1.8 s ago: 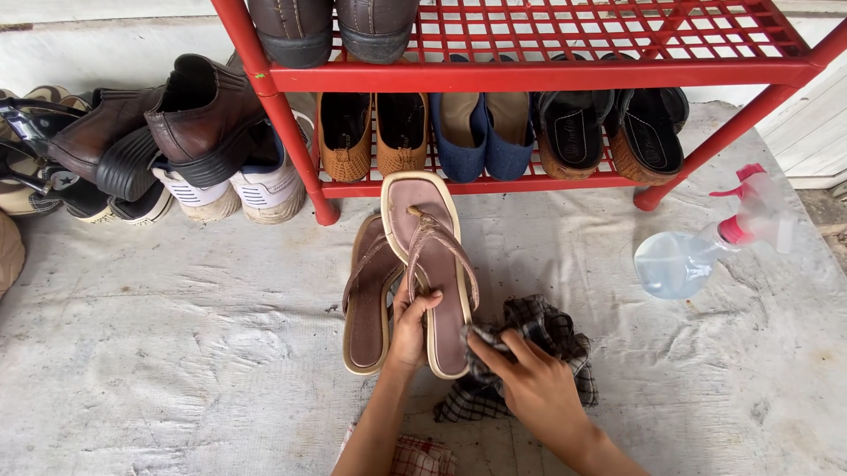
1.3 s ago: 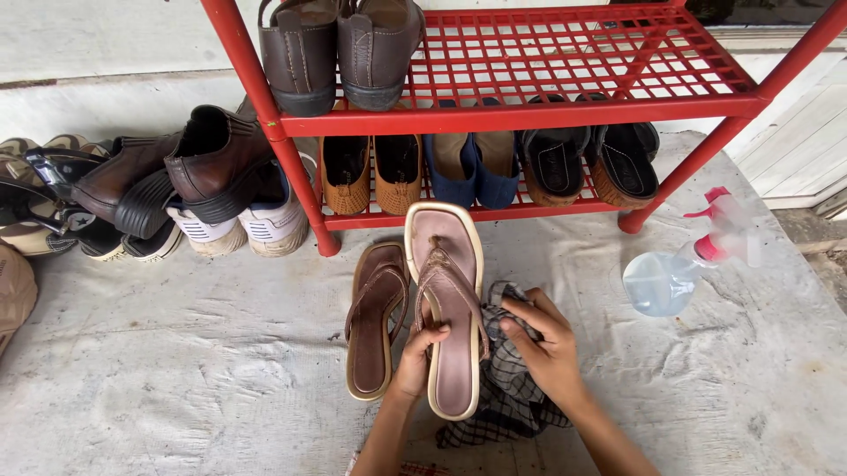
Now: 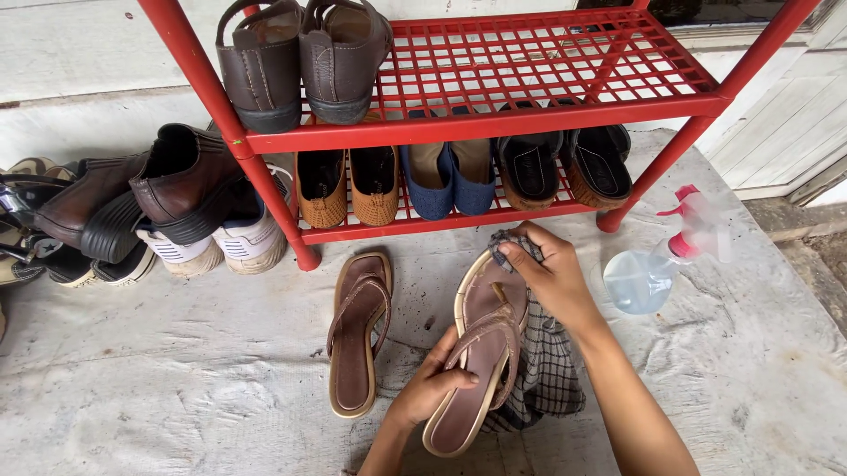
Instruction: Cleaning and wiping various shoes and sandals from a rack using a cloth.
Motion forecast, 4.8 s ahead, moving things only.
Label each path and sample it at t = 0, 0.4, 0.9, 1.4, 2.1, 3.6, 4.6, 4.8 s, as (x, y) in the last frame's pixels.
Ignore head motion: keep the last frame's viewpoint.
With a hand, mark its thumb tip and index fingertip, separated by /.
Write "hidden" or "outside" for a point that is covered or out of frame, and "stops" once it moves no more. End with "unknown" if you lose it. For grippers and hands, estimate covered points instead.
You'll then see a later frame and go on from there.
mauve heeled thong sandal: (482, 349) (483, 349) (462, 344) (465, 344) (443, 321) (420, 284) (468, 390) (456, 377)
dark plaid cloth: (540, 350) (543, 349) (526, 355) (529, 341) (528, 343) (501, 336) (512, 320) (514, 338)
left hand: (469, 380)/(466, 321) (473, 382)/(464, 318) (455, 370)/(443, 314) (457, 375)/(447, 320) (406, 314)/(466, 315) (445, 368)/(441, 329) (466, 359)/(462, 332) (460, 360)/(457, 336)
right hand: (503, 245)/(508, 247) (507, 280)/(501, 239) (481, 289)/(481, 235) (544, 248)/(526, 238) (578, 302)/(569, 282) (438, 358)/(422, 297) (425, 297)/(443, 226) (426, 322)/(420, 262)

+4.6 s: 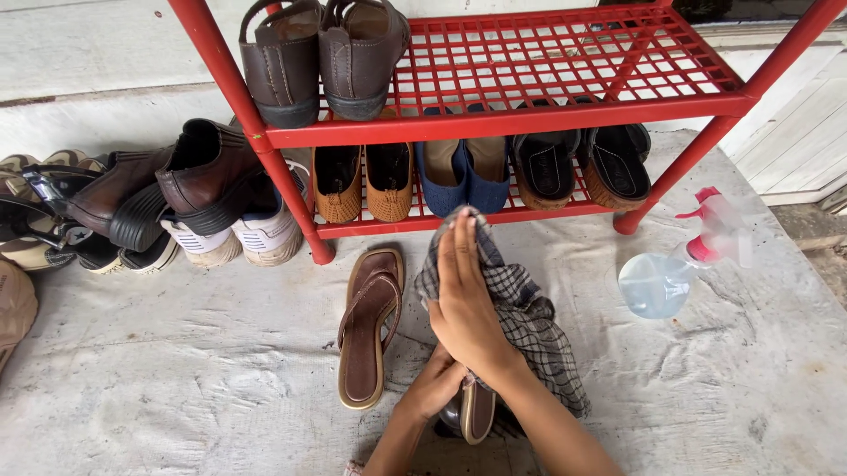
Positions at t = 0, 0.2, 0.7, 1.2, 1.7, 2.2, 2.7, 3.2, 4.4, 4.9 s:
mauve heeled thong sandal: (474, 386) (462, 373) (455, 340) (472, 352) (472, 349) (475, 350) (475, 361) (443, 329) (428, 301) (435, 266)
dark plaid cloth: (519, 317) (520, 335) (569, 325) (532, 363) (532, 350) (527, 350) (539, 356) (509, 336) (509, 365) (507, 375)
left hand: (472, 356)/(470, 328) (466, 357)/(465, 333) (434, 338)/(479, 331) (441, 334)/(495, 369) (443, 328)/(498, 362) (451, 330)/(498, 346) (452, 330)/(487, 346) (407, 311)/(474, 317) (415, 314)/(426, 288) (401, 306)/(386, 281)
right hand: (432, 292)/(452, 222) (433, 317)/(429, 257) (630, 290)/(603, 271) (514, 322)/(518, 248) (504, 275)/(508, 249) (505, 278)/(513, 253) (471, 268)/(489, 263) (499, 264)/(493, 262) (432, 418)/(445, 336) (523, 335)/(509, 331)

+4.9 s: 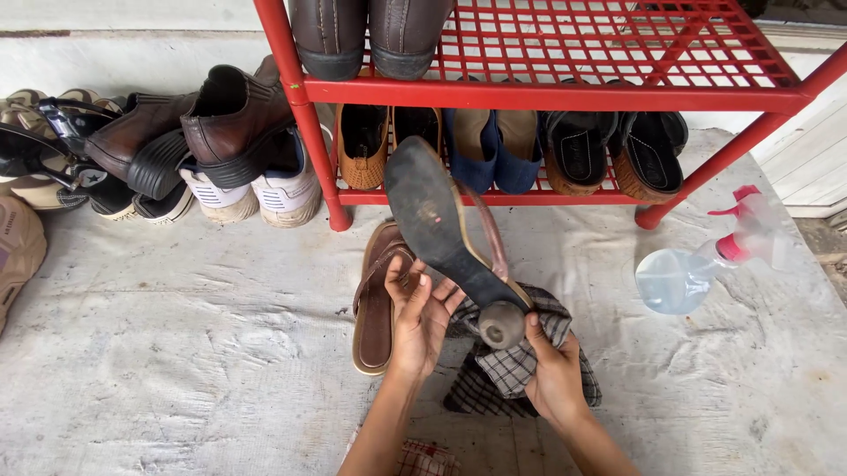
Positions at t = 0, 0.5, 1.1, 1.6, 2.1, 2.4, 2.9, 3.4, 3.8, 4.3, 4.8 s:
mauve heeled thong sandal: (453, 242) (462, 241) (431, 229) (451, 236) (513, 260) (486, 246) (470, 245) (493, 245) (473, 247) (485, 266) (488, 267)
dark plaid cloth: (516, 354) (505, 369) (514, 357) (542, 350) (505, 373) (525, 363) (521, 355) (520, 353) (563, 351) (510, 317) (518, 327)
left hand: (421, 276)/(405, 252) (419, 275)/(475, 265) (434, 292)/(437, 261) (455, 312)/(459, 277) (491, 339)/(477, 295) (451, 305)/(478, 288) (431, 284)/(479, 285) (463, 305)/(477, 284) (433, 283)/(476, 281) (436, 290)/(478, 299) (434, 288)/(484, 300)
right hand: (536, 317)/(521, 312) (526, 322)/(509, 317) (555, 307)/(519, 312) (466, 343)/(483, 304) (500, 300)/(481, 302) (536, 314)/(519, 306) (548, 341)/(541, 322) (543, 276)/(517, 280) (673, 299)/(637, 292) (508, 303)/(498, 280) (512, 334)/(489, 330)

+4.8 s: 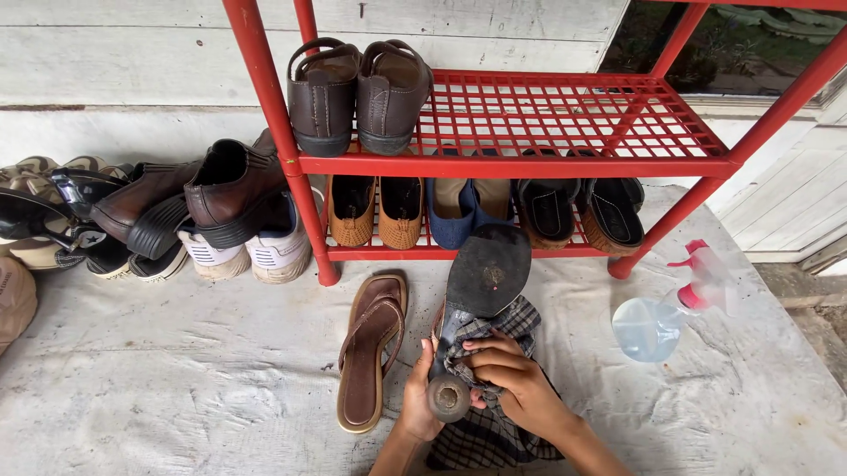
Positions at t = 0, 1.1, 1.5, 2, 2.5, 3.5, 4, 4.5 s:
mauve heeled thong sandal: (472, 317) (478, 324) (479, 332) (480, 346) (494, 348) (486, 341) (480, 335) (480, 332)
dark plaid cloth: (503, 377) (541, 380) (553, 351) (530, 371) (547, 365) (540, 350) (541, 358) (527, 370)
left hand: (420, 339)/(470, 350) (429, 348)/(484, 349) (434, 347)/(480, 360) (445, 350)/(475, 376) (456, 365)/(477, 385) (435, 348)/(497, 371) (432, 347)/(485, 368) (427, 344)/(482, 363)
right hand: (497, 384)/(475, 380) (600, 340)/(585, 315) (579, 303)/(591, 280) (503, 314)/(495, 294) (553, 248)/(545, 238) (589, 255)/(560, 268) (535, 281)/(541, 266) (507, 390)/(501, 369)

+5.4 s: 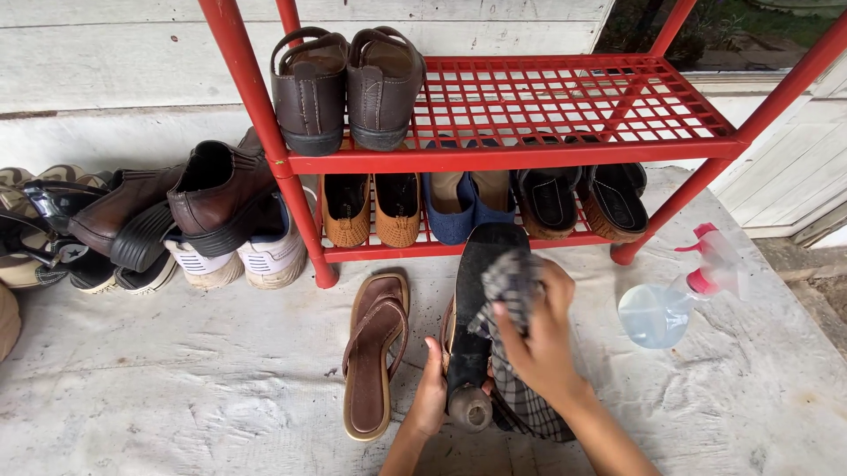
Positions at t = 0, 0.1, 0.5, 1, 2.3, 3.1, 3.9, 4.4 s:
mauve heeled thong sandal: (474, 324) (469, 330) (474, 329) (506, 338) (459, 315) (465, 311) (455, 310) (450, 311)
dark plaid cloth: (516, 337) (516, 373) (509, 369) (536, 403) (523, 376) (529, 386) (522, 383) (509, 393)
left hand: (425, 337)/(487, 356) (427, 341)/(488, 361) (414, 356)/(477, 366) (449, 358)/(487, 344) (417, 350)/(462, 341) (410, 343)/(453, 316) (429, 338)/(443, 322) (432, 346)/(448, 332)
right hand: (497, 306)/(511, 281) (474, 290)/(474, 249) (477, 337)/(452, 321) (569, 393)/(535, 359) (553, 402)/(564, 368) (505, 448)/(482, 416) (478, 420)/(439, 396) (480, 426)/(443, 397)

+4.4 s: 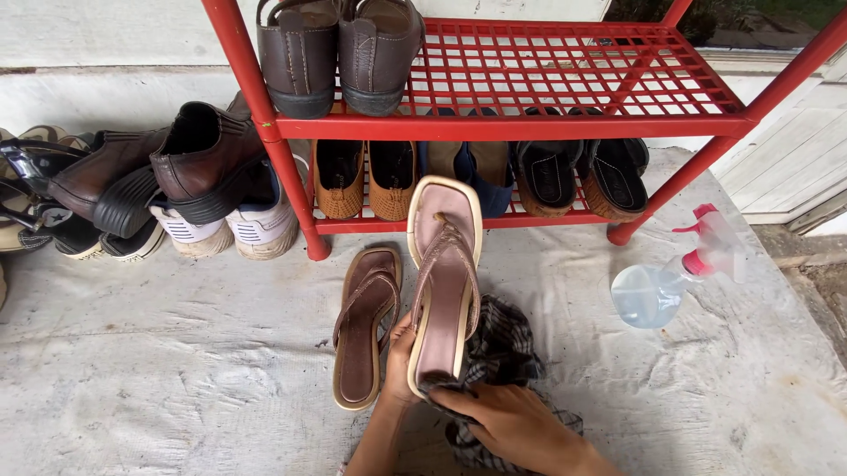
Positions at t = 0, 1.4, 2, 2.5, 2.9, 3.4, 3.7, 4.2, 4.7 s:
mauve heeled thong sandal: (443, 287) (485, 316) (470, 306) (472, 308) (469, 304) (469, 308) (471, 310) (447, 287) (450, 290)
dark plaid cloth: (500, 370) (547, 325) (513, 377) (549, 307) (523, 323) (519, 331) (535, 310) (513, 345) (509, 343)
left hand: (424, 321)/(440, 308) (450, 353)/(462, 341) (437, 345)/(452, 317) (435, 348)/(447, 331) (436, 346)/(449, 324) (440, 351)/(450, 326) (438, 348)/(445, 332) (435, 330)/(439, 298) (438, 329)/(444, 303)
right hand: (470, 401)/(434, 373) (547, 297)/(547, 245) (487, 384)/(473, 363) (553, 287)/(543, 252) (513, 325)/(510, 305) (505, 344)/(500, 325) (535, 284)/(528, 268) (530, 341)/(528, 314) (484, 363)/(469, 324)

